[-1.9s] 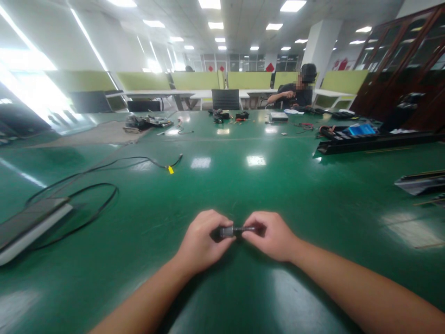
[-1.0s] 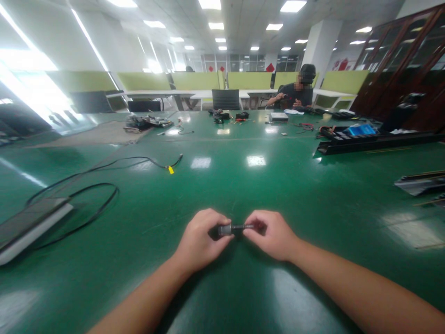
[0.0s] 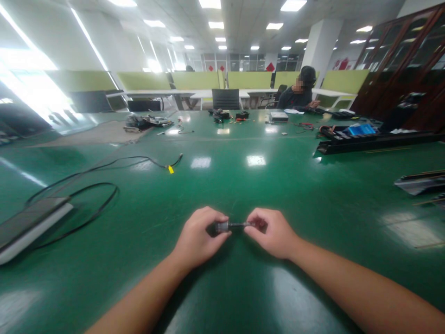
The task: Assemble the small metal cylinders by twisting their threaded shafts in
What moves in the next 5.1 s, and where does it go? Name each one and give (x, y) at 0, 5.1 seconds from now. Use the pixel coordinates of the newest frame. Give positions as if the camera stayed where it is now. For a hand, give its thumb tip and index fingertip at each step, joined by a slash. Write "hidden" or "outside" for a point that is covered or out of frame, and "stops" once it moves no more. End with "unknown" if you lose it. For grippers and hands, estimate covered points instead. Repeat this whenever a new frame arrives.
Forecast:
right hand: (248, 230)/(248, 229) (240, 271)/(227, 247)

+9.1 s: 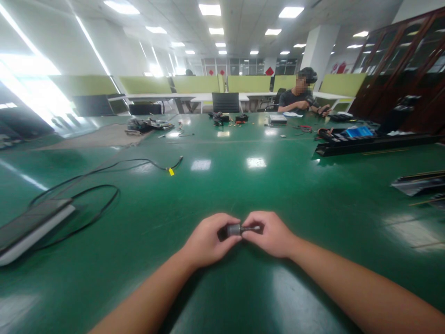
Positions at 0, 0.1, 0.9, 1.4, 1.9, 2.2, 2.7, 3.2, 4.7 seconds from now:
small metal cylinder with threaded shaft: (236, 229) (236, 229) (235, 228) (234, 228) (233, 227) (233, 227) (233, 226) (231, 225) (229, 223)
left hand: (239, 237)/(241, 225) (239, 238)/(240, 226) (237, 236)/(239, 225) (237, 235)/(238, 224) (236, 235)/(237, 223) (236, 235)/(237, 223) (235, 233)/(236, 221) (234, 232)/(235, 221) (230, 230)/(232, 218)

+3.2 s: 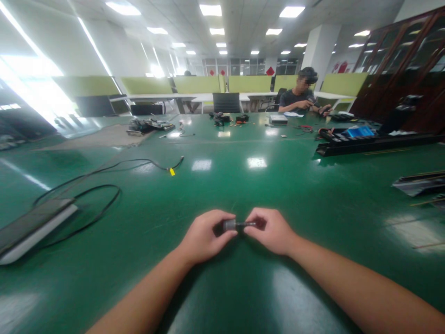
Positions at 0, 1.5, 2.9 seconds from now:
small metal cylinder with threaded shaft: (232, 225) (229, 222) (225, 217)
left hand: (234, 232)/(235, 220) (230, 229)/(232, 218) (226, 223)/(227, 211)

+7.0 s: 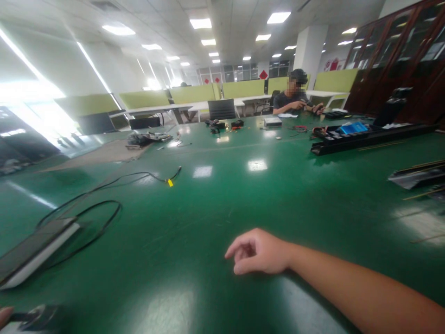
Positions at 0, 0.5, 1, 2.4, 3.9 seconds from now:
small metal cylinder with threaded shaft: (38, 317) (104, 278) (140, 257) (231, 237) (232, 239)
right hand: (234, 280)/(226, 262) (233, 283)/(225, 267) (233, 259)/(230, 249) (244, 242)/(239, 231) (241, 244)/(238, 243)

